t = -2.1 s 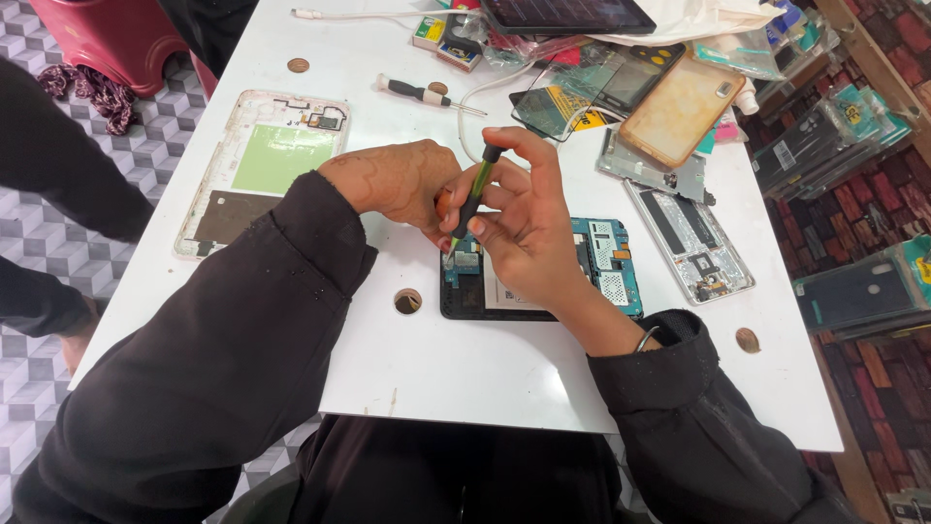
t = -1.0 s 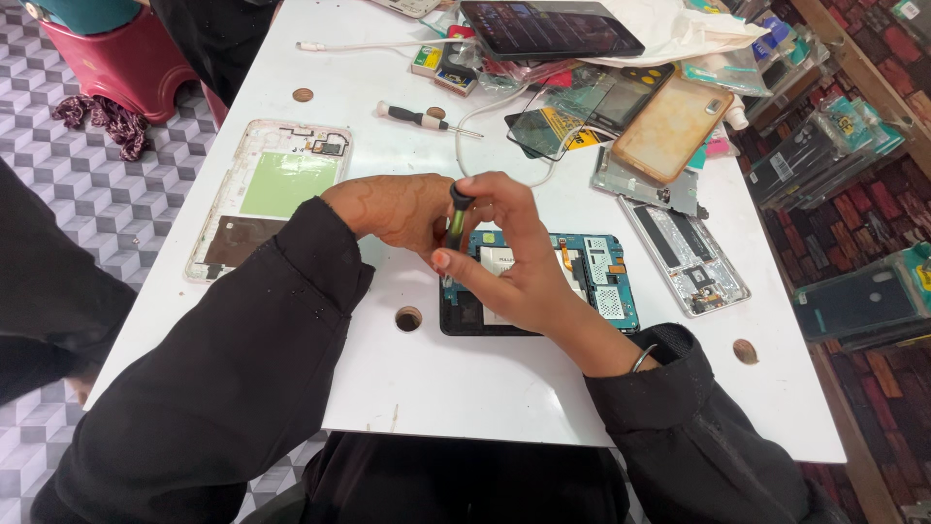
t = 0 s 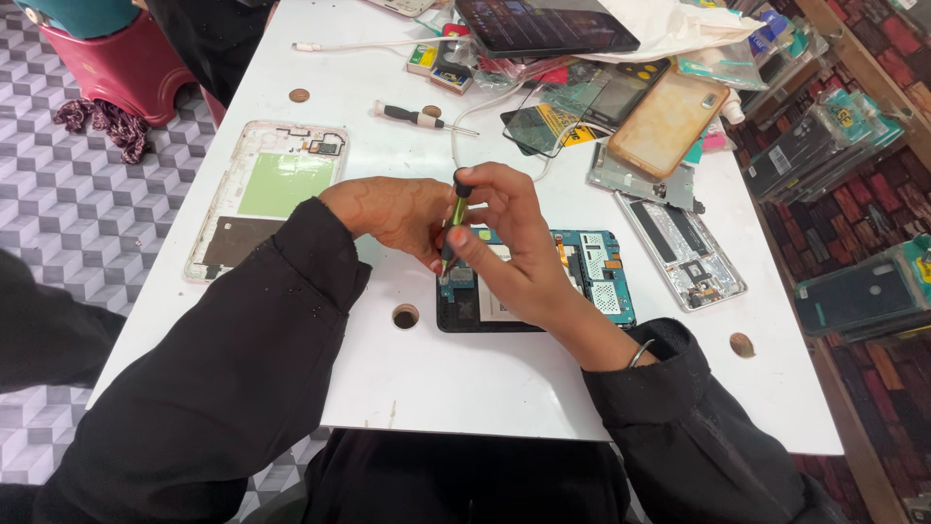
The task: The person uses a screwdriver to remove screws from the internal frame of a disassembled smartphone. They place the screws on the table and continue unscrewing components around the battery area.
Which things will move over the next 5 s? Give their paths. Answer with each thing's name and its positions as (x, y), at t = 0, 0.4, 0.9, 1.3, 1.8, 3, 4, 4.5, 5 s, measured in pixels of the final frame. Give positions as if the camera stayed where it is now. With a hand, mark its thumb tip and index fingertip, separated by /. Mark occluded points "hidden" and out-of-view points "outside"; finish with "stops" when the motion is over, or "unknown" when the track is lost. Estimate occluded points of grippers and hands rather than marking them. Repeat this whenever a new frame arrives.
green and black precision screwdriver: (457, 218) (456, 218) (455, 219) (450, 230) (448, 227) (485, 196) (511, 181) stops
left hand: (436, 276)/(442, 257) (433, 275)/(444, 255) (433, 278)/(441, 266) (433, 278)/(440, 257) (433, 270)/(434, 250) (426, 278)/(447, 266) (446, 276)/(453, 270) (415, 225)/(396, 215) (415, 205)/(380, 198)
right hand: (452, 238)/(465, 177) (461, 235)/(467, 168) (455, 244)/(468, 169) (435, 260)/(451, 186) (441, 257)/(453, 183) (482, 221)/(511, 140) (498, 201)/(550, 130) (498, 192)/(549, 136) (497, 188)/(549, 137)

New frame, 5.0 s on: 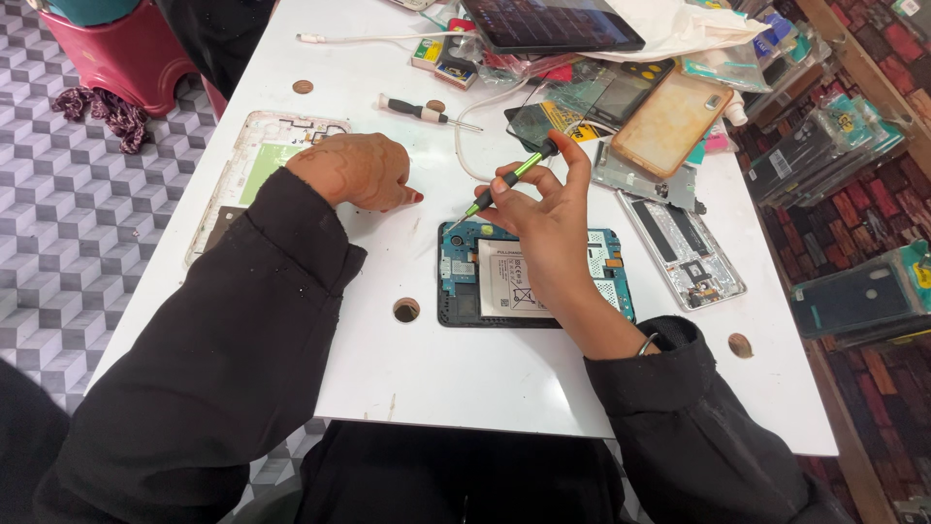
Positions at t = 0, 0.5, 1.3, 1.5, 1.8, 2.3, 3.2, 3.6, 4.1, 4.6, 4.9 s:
green and black precision screwdriver: (508, 180) (507, 180) (518, 171) (511, 170) (507, 172) (502, 180) (502, 205) (578, 175) (607, 171) (620, 177) (606, 190)
left hand: (414, 201)/(379, 194) (407, 178)/(372, 172) (424, 176)/(380, 169) (447, 237)/(403, 211) (446, 262)/(410, 226) (446, 262)/(414, 224) (443, 264)/(418, 228) (492, 283)/(513, 232) (547, 342)/(552, 237) (546, 340)/(549, 237) (542, 342)/(551, 226)
right hand: (497, 185)/(550, 135) (499, 185)/(549, 133) (508, 177)/(567, 118) (495, 180)/(553, 110) (488, 185)/(540, 112) (485, 186)/(529, 122) (503, 174)/(529, 159) (567, 147)/(601, 98) (594, 148)/(642, 122) (605, 156)/(656, 141) (602, 162)/(649, 155)

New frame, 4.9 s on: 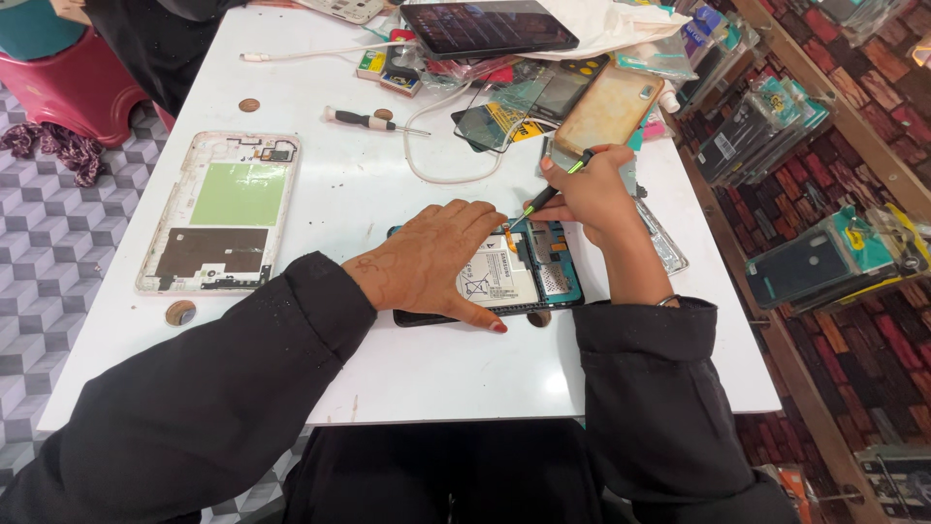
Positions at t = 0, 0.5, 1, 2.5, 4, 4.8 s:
green and black precision screwdriver: (554, 186) (552, 182) (569, 182) (541, 172) (579, 202) (568, 201)
opened phone with exposed battery and blue circuit board: (486, 271) (482, 270) (476, 271) (472, 270) (464, 275) (457, 274)
left hand: (498, 336)/(499, 223) (494, 327)/(496, 216) (487, 329)/(493, 222) (495, 323)/(489, 226) (486, 330)/(482, 231) (475, 236)/(465, 186)
right hand: (546, 159)/(591, 150) (550, 161)/(575, 146) (555, 157)/(588, 131) (535, 192)/(540, 146) (575, 243)/(574, 207) (569, 233)/(570, 207)

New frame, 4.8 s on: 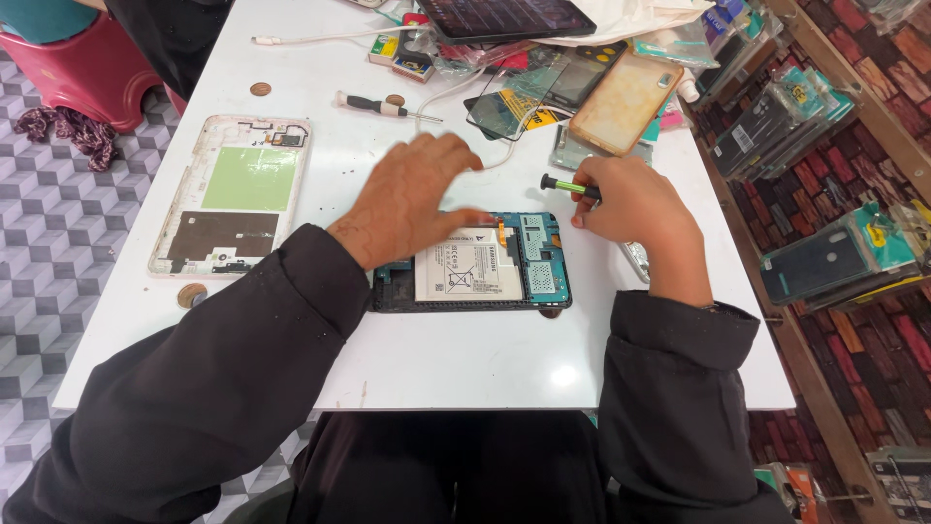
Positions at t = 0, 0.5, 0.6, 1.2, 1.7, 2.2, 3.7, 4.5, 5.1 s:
green and black precision screwdriver: (580, 189) (529, 148) (523, 151) (513, 130) (575, 126) (568, 129) (574, 144) (569, 143) (553, 153)
left hand: (485, 222)/(477, 171) (468, 198)/(476, 173) (471, 192)/(474, 170) (426, 144)/(432, 149) (322, 150)/(335, 157) (335, 148)/(342, 154) (527, 313)/(532, 244) stops
right hand: (580, 222)/(583, 196) (490, 177)/(512, 152) (483, 178)/(504, 152) (503, 137)/(500, 144) (605, 95)/(563, 114) (554, 124)/(560, 123) (562, 146)/(591, 81) (556, 151)/(583, 84) (536, 155)/(552, 100)

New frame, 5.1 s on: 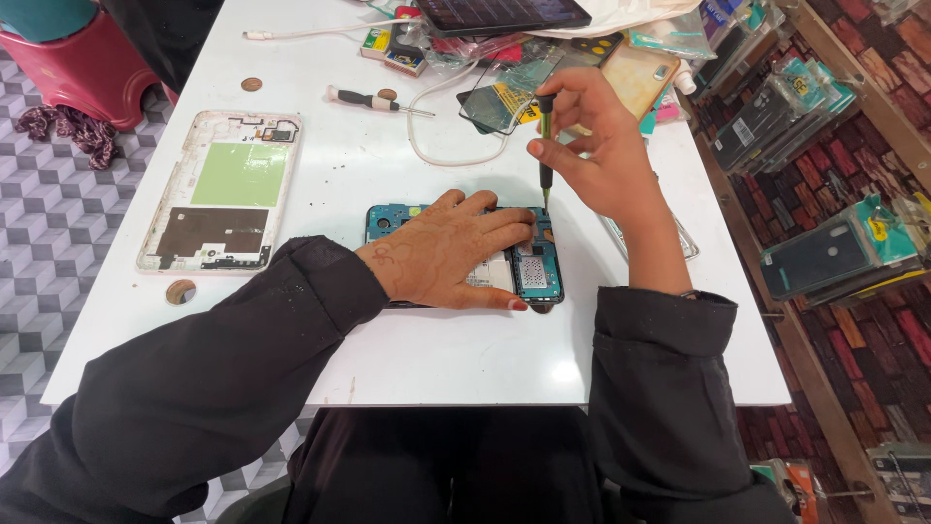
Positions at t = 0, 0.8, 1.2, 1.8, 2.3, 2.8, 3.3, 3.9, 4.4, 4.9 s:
green and black precision screwdriver: (545, 148) (568, 162) (575, 159) (570, 150) (569, 150) (568, 150) (568, 150) (559, 150) (586, 160) (587, 161)
left hand: (520, 312)/(523, 245) (498, 302)/(517, 237) (497, 304)/(515, 237) (496, 306)/(515, 237) (496, 307)/(515, 236) (494, 306)/(513, 236) (494, 306)/(513, 236) (528, 294)/(531, 225) (540, 274)/(529, 231) (537, 229)/(538, 216)
right hand: (529, 150)/(544, 94) (580, 143)/(581, 107) (587, 143)/(600, 106) (581, 132)/(589, 85) (583, 128)/(591, 80) (580, 132)/(592, 85) (580, 130)/(591, 85) (562, 146)/(571, 82) (576, 186)/(618, 111) (569, 196)/(613, 114)

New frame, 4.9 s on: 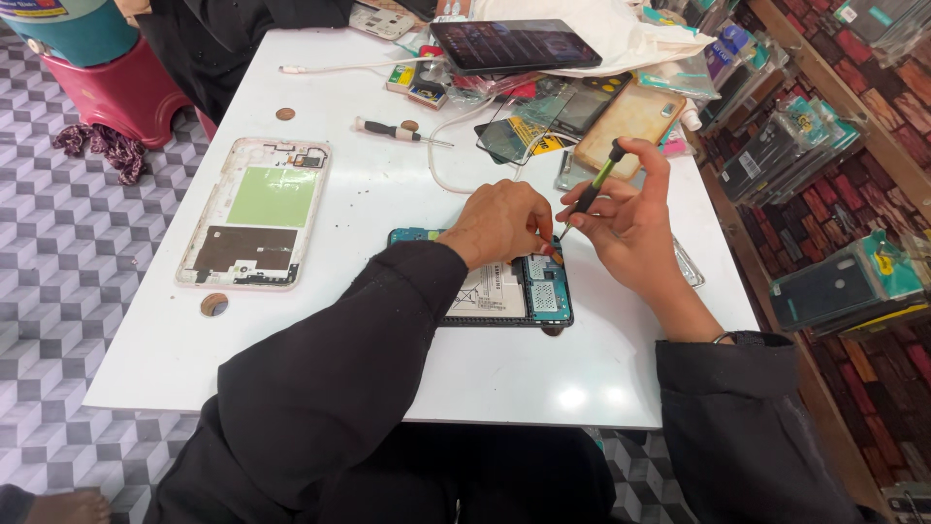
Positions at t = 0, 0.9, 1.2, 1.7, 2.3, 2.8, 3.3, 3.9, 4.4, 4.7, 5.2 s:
green and black precision screwdriver: (594, 188) (612, 175) (609, 170) (596, 176) (576, 217) (575, 216) (580, 221) (599, 230) (602, 230) (608, 222) (596, 209)
left hand: (544, 251)/(545, 239) (547, 237)/(546, 236) (388, 155)/(386, 155) (344, 179)/(353, 170) (526, 264)/(530, 200) (546, 318)/(544, 232) (545, 320)/(544, 241) (541, 305)/(558, 285) (559, 308)/(562, 293) (562, 301)/(565, 290) (386, 147)/(389, 142)
right hand: (576, 220)/(618, 145) (588, 199)/(657, 133) (583, 194)/(652, 128) (577, 202)/(628, 121) (576, 254)/(581, 159) (574, 252)/(585, 162) (579, 258)/(588, 171) (599, 262)/(616, 185) (600, 261)/(620, 175) (607, 256)/(635, 160) (608, 236)/(591, 150)

